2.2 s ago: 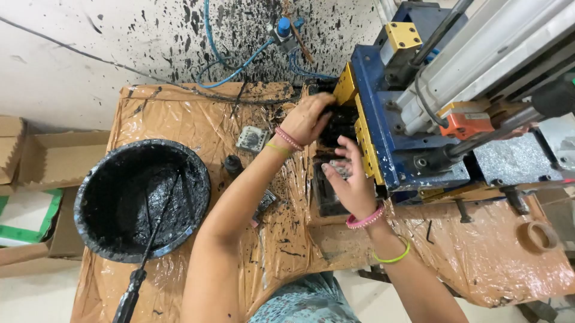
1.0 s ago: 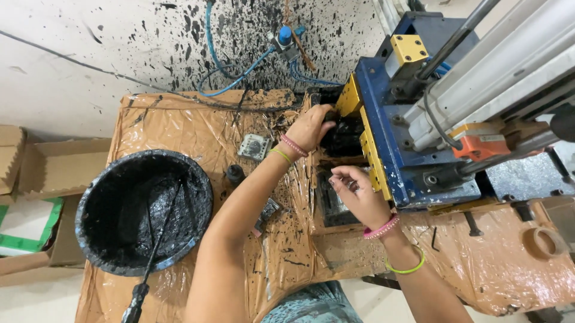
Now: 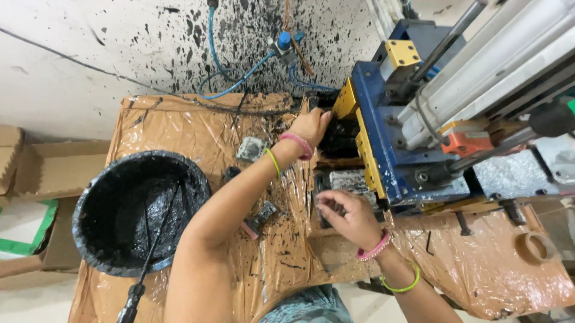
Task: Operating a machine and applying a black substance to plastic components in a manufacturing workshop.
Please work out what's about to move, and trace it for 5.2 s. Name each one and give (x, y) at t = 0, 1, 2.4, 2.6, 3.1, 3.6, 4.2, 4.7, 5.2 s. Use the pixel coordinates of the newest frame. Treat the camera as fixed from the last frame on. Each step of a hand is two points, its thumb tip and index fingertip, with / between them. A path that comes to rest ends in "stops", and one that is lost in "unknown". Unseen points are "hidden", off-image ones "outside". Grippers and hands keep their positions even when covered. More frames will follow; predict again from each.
left hand: (327, 117)/(320, 116) (331, 127)/(329, 112) (308, 120)/(314, 131) (280, 166)/(292, 172) (269, 221)/(273, 226) (274, 235)/(278, 244) (321, 246)/(323, 254) (303, 262)/(307, 269) (305, 262)/(310, 271)
right hand: (322, 205)/(321, 194) (339, 148)/(347, 126) (332, 135)/(347, 135) (334, 134)/(345, 136) (337, 125)/(343, 129) (373, 195)/(362, 191) (550, 164)/(539, 154) (553, 162)/(543, 155) (501, 177)/(504, 164)

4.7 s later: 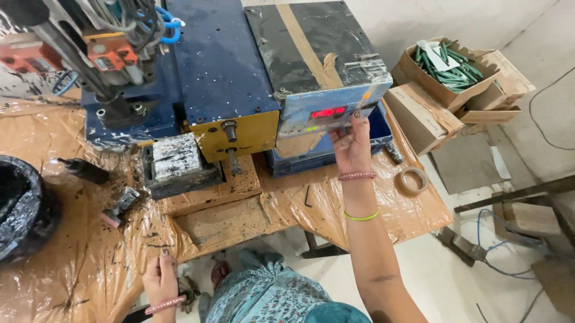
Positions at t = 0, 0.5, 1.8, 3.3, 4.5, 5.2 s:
left hand: (165, 256)/(174, 262) (169, 256)/(179, 264) (171, 253)/(178, 256) (178, 260)/(184, 270) (178, 259)/(184, 256) (175, 260)/(177, 260)
right hand: (357, 116)/(356, 111) (309, 136)/(318, 124) (303, 149)/(313, 134) (305, 141)/(316, 130) (350, 160)/(385, 146) (349, 114)/(354, 106)

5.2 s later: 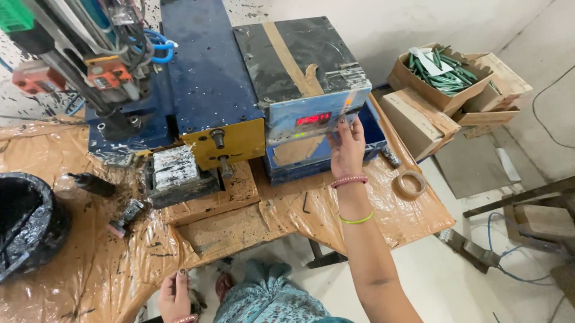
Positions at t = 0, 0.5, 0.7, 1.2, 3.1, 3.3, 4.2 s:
left hand: (180, 274)/(183, 273) (183, 268)/(186, 266) (185, 264)/(188, 263) (181, 267)/(184, 266) (124, 205)/(118, 207) (116, 213)/(109, 217) (138, 263)/(130, 271)

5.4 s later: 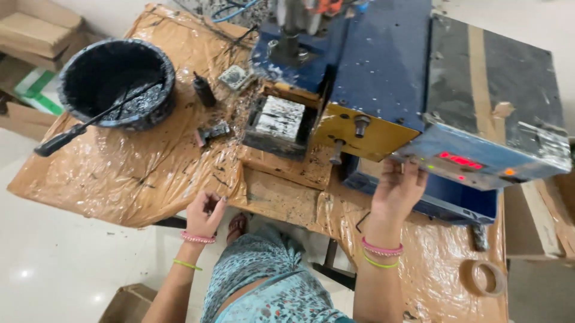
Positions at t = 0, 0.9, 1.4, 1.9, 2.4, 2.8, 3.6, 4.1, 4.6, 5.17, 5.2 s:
long black-handled screwdriver: (101, 116) (101, 116) (112, 132) (148, 121) (150, 34) (171, 11) outside outside outside outside outside
left hand: (223, 199)/(216, 201) (164, 130)/(153, 117) (106, 156)/(117, 155) (92, 184)/(115, 165) (110, 75)/(138, 64) (141, 44)/(163, 45) outside outside outside outside outside
right hand: (411, 161)/(418, 154) (275, 197)/(278, 184) (194, 181)/(195, 168) (132, 138)/(122, 116) (155, 70)/(139, 38) (178, 48)/(168, 16) outside outside outside outside outside

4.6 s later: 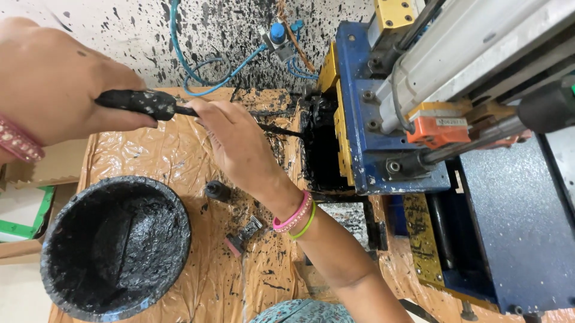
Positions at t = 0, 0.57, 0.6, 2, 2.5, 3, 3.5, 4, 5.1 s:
long black-handled screwdriver: (193, 112) (182, 108) (188, 106) (186, 89) (201, 75) (217, 71) (196, 64) (180, 72) (199, 48)
left hand: (147, 123)/(129, 96) (146, 123)/(114, 97) (151, 120)/(117, 96) (127, 24)/(113, 37) outside/(77, 10) outside/(83, 31) outside outside/(63, 25) outside
right hand: (210, 126)/(191, 101) (182, 122)/(181, 109) (186, 120)/(187, 112) (217, 107)/(219, 111) (227, 97)/(236, 100) (239, 95)/(244, 99) (221, 83)/(219, 84) (205, 85)/(211, 86) (223, 66)/(225, 69)

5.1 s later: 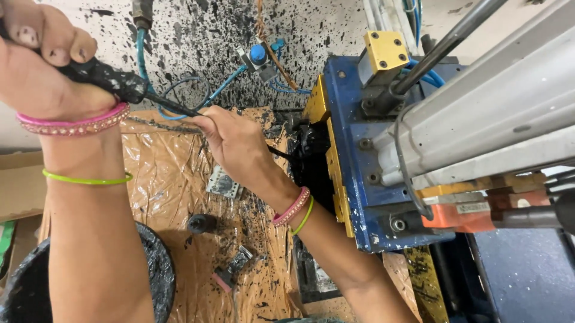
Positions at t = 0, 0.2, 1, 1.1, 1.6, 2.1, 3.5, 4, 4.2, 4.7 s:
long black-handled screwdriver: (166, 104) (165, 103) (166, 136) (167, 145) (169, 171) (176, 174) (180, 173) (171, 187) (168, 205) (141, 265)
ink-coated black blade bar: hidden hidden hidden hidden (310, 195) (311, 192) (324, 178) (320, 177) (318, 182) (296, 220)
left hand: outside/(27, 48) outside/(13, 46) outside/(40, 104) (0, 108)/(45, 112) (72, 149)/(104, 166) (79, 152)/(109, 164) (89, 151)/(122, 164) (79, 171)/(111, 183) (67, 199)/(100, 212) (2, 309)/(47, 308)
right hand: (196, 120)/(199, 119) (194, 119)/(196, 118) (187, 146)/(201, 148) (196, 157)/(201, 150) (330, 224)/(334, 207) (317, 214)/(327, 188) (332, 206)/(339, 192) (329, 200)/(336, 192) (326, 205)/(336, 193) (312, 240)/(312, 230)

